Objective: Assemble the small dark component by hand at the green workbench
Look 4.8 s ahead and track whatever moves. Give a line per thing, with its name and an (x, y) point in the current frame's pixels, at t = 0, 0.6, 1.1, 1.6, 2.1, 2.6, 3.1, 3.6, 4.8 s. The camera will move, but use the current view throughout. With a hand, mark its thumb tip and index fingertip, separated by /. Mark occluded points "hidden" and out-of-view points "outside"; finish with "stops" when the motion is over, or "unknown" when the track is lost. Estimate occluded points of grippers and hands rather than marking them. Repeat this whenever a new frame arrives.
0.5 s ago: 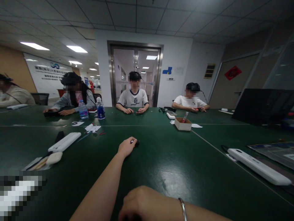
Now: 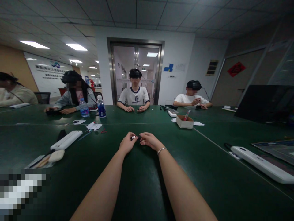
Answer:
right hand: (141, 135)/(140, 135) (140, 138)/(140, 135) (139, 140)/(139, 136) (104, 149)/(99, 145) (48, 196)/(30, 192) (45, 198)/(23, 191) (50, 196)/(32, 187) (122, 138)/(117, 135) (141, 141)/(139, 137)

